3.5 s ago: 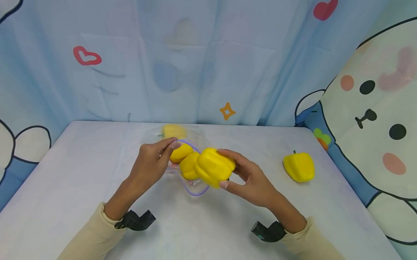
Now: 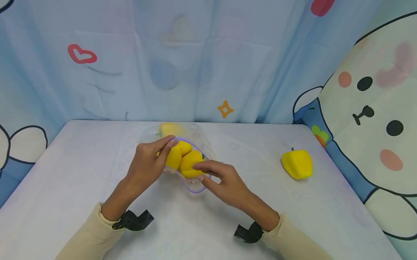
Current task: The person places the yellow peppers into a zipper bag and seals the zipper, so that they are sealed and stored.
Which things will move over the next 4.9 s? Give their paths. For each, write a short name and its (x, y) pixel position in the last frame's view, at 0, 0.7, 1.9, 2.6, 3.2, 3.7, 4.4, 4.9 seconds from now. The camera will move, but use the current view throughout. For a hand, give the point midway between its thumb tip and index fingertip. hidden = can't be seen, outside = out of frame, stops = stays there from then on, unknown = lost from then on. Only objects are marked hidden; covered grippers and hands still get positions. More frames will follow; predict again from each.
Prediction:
yellow bell pepper: (297, 164) (297, 164) (300, 160) (290, 156) (259, 156) (248, 159) (210, 178) (193, 180)
right hand: (208, 171) (261, 157) (311, 152) (303, 148) (272, 152) (261, 156) (226, 179) (208, 179)

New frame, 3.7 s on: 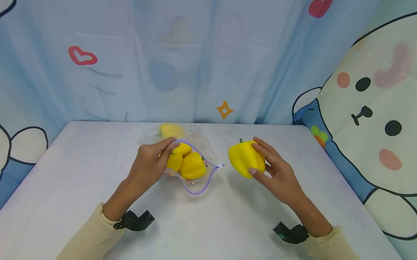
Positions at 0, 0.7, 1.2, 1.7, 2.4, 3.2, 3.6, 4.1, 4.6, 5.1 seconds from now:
clear zipper bag with cartoon print: (186, 158) (183, 154) (184, 150) (182, 148) (184, 154) (186, 155) stops
yellow bell pepper: (247, 159) (209, 178) (193, 180) (191, 166) (192, 159) (192, 153) (191, 151) (189, 151) (192, 154) (192, 154)
right hand: (261, 157) (226, 179) (208, 179) (207, 164) (208, 154) (215, 152) (213, 153) (215, 158) (230, 156) (233, 165)

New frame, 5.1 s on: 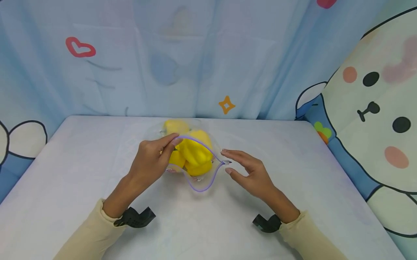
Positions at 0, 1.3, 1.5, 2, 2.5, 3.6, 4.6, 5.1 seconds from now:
clear zipper bag with cartoon print: (190, 154) (189, 156) (187, 156) (190, 158) (190, 157) (197, 166) (189, 169) (187, 169)
yellow bell pepper: (195, 151) (186, 147) (182, 144) (182, 148) (185, 151) (188, 159) hidden hidden
left hand: (192, 141) (182, 132) (180, 127) (182, 119) (183, 102) (187, 161) (168, 135) (164, 131)
right hand: (236, 162) (239, 156) (239, 152) (255, 142) (249, 124) (252, 122) (253, 125) (249, 142)

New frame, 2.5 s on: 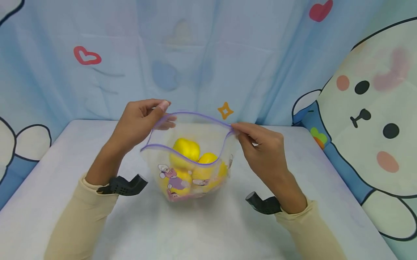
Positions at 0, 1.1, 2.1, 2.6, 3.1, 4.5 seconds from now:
clear zipper bag with cartoon print: (190, 160) (197, 169) (189, 172) (187, 172) (183, 171) (183, 172)
left hand: (184, 108) (187, 164) (170, 139) (166, 135) (160, 134) (161, 135)
right hand: (246, 129) (249, 127) (250, 130) (246, 146) (241, 147) (237, 147)

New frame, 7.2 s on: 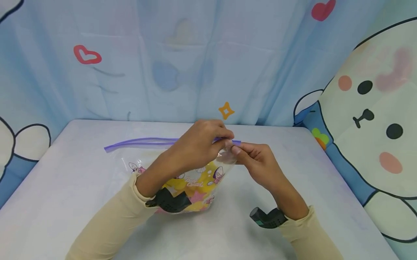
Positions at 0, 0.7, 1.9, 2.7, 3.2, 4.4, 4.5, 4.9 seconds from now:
left hand: (243, 142) (227, 141) (195, 141) (182, 144) (169, 141) (151, 136) (152, 135) (157, 134)
right hand: (240, 147) (240, 147) (243, 146) (243, 148) (248, 145) (252, 143) stops

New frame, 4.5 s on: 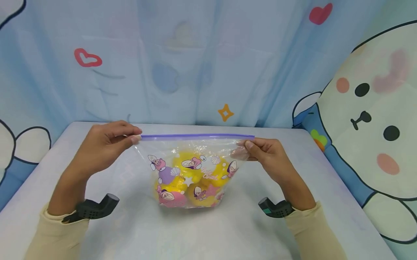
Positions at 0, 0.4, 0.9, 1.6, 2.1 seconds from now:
clear zipper bag with cartoon print: (192, 172) (191, 172) (192, 172) (196, 188) (200, 171)
left hand: (154, 137) (159, 136) (167, 147) (173, 148) (181, 133)
right hand: (251, 144) (251, 144) (256, 145) (257, 147) (246, 137)

